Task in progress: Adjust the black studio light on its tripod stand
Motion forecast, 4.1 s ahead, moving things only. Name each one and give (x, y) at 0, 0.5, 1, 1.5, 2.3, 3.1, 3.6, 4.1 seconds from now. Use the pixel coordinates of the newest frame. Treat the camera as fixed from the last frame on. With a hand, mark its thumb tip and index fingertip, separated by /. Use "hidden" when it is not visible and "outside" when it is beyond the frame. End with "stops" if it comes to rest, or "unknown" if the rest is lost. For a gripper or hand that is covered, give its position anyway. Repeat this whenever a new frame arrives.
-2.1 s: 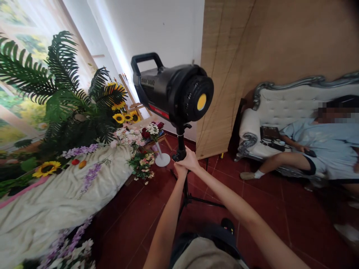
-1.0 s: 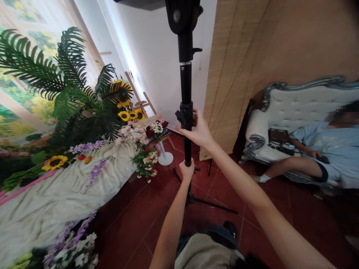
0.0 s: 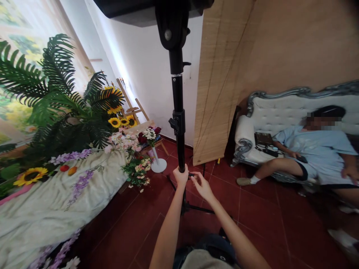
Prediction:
black LED studio light on tripod stand: (179, 114) (179, 114) (180, 113) (180, 114) (187, 123) hidden hidden hidden
right hand: (193, 177)/(192, 175) (192, 171)/(193, 180) (193, 176)/(191, 173) (194, 171)/(194, 180) outside unknown

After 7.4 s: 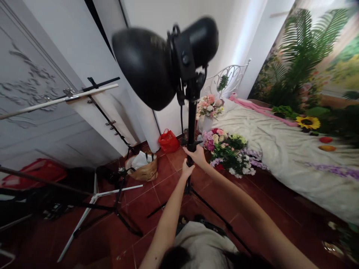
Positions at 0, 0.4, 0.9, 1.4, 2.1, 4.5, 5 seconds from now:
black dome reflector lamp on tripod stand: (192, 112) (191, 130) (190, 129) (190, 130) (191, 128) (221, 213) hidden
left hand: (196, 165)/(192, 160) (196, 163)/(193, 159) (196, 164)/(193, 159) (195, 165)/(193, 159) (195, 164)/(192, 159) outside unknown
right hand: (186, 149)/(189, 148) (187, 157)/(189, 156) (199, 164)/(197, 157) (200, 158)/(194, 157) (195, 154)/(197, 159) outside unknown

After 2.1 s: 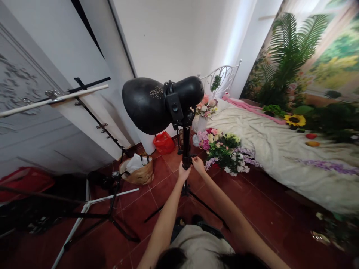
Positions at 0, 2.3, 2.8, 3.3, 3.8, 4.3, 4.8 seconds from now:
black dome reflector lamp on tripod stand: (186, 131) (219, 217) hidden hidden hidden hidden hidden
left hand: (191, 167)/(188, 162) outside unknown
right hand: (191, 157)/(193, 162) outside unknown

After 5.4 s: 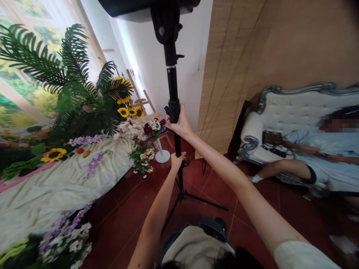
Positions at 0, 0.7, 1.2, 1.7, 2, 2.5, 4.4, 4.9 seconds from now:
black LED studio light on tripod stand: (174, 103) (177, 109) (180, 130) (179, 127) (179, 131) (179, 130) (178, 133) (178, 133)
left hand: (186, 152)/(184, 155) (186, 159)/(184, 160) (184, 161)/(183, 161) (186, 160)/(185, 160) (186, 158)/(185, 159) (186, 158)/(185, 159) (175, 257)/(176, 263) unknown
right hand: (166, 118)/(173, 103) (169, 127)/(175, 114) (177, 158)/(179, 147) (182, 164)/(185, 154) (191, 167)/(190, 161) (189, 162)/(190, 166) (193, 203)/(195, 211) outside

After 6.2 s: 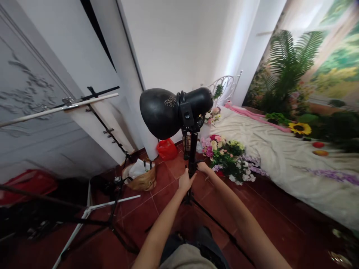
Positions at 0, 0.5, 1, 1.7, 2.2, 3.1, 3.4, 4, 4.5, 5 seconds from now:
black dome reflector lamp on tripod stand: (194, 138) (191, 140) (191, 137) (190, 138) (192, 129) (190, 131) (188, 130) stops
left hand: (196, 175)/(191, 172) (197, 175)/(191, 171) (197, 175)/(191, 173) (195, 176)/(191, 172) (195, 170)/(194, 166) (195, 168)/(195, 165) stops

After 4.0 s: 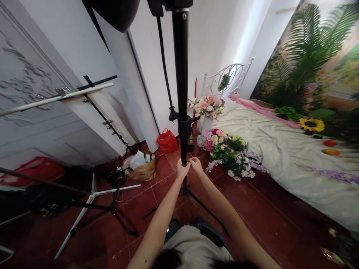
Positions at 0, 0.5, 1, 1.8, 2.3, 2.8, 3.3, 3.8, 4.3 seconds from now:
right hand: (189, 158)/(190, 160) (189, 160)/(189, 159) (190, 162)/(191, 159) (186, 158)/(187, 162) (190, 160)/(191, 167) (190, 161)/(188, 162) (191, 160)/(188, 163) (188, 156)/(189, 160) (190, 188)/(191, 187)

